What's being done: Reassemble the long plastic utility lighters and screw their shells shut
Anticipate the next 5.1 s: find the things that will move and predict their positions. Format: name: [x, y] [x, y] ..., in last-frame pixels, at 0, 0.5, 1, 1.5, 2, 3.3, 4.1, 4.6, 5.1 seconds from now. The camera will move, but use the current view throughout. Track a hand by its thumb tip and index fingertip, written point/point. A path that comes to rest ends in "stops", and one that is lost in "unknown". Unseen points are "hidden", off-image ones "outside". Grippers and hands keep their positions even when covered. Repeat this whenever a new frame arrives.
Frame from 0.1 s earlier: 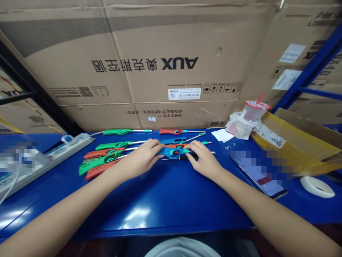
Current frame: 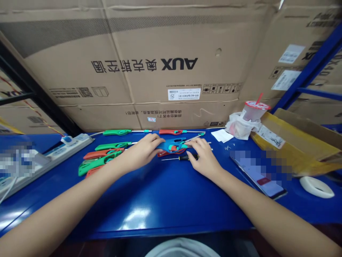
blue utility lighter: [172, 146] [175, 133] stops
black and yellow screwdriver: [181, 158] [181, 158] [184, 158] [186, 156] [207, 140] [204, 146] stops
red lighter shell half: [165, 153] [165, 153] [165, 153] [165, 153] [178, 154] [171, 174] [169, 176] stops
red lighter shell cover half: [172, 147] [172, 147] [172, 147] [172, 147] [176, 152] [174, 170] [171, 168] stops
lighter inner mechanism with metal tube: [191, 145] [191, 145] [191, 145] [191, 145] [194, 150] [191, 174] [188, 170] [189, 169] [189, 166]
left hand: [162, 149]/[165, 143] [172, 135]/[174, 132] [171, 137]/[172, 134] [174, 141]/[172, 141] [172, 157]/[175, 153] [165, 166]/[168, 164] [167, 170]/[169, 166] stops
right hand: [189, 152]/[185, 146] [189, 152]/[188, 151] [186, 161]/[184, 159] [193, 155]/[188, 154] [212, 142]/[207, 140] [191, 165]/[190, 166] [194, 167]/[197, 170] [192, 168]/[197, 167] [192, 165]/[196, 164]

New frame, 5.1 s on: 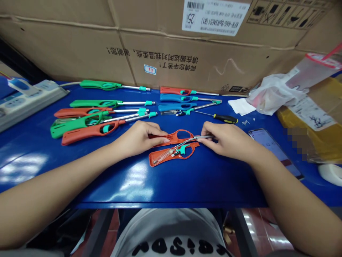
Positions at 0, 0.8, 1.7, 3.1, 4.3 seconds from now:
red lighter shell half: [173, 154] [180, 149] [177, 148] [171, 127] [174, 129]
red lighter shell cover half: [173, 138] [175, 155] [179, 178] stops
small teal lighter trigger: [184, 149] [186, 150] [203, 155] [204, 152] hidden
left hand: [170, 141]/[172, 138] [168, 156]/[174, 148] [168, 141]/[163, 141] [166, 131]/[163, 122] [176, 145]/[177, 146]
right hand: [201, 139]/[206, 139] [202, 140]/[203, 140] [202, 153]/[206, 153] [204, 145]/[206, 144] [183, 146]/[185, 151]

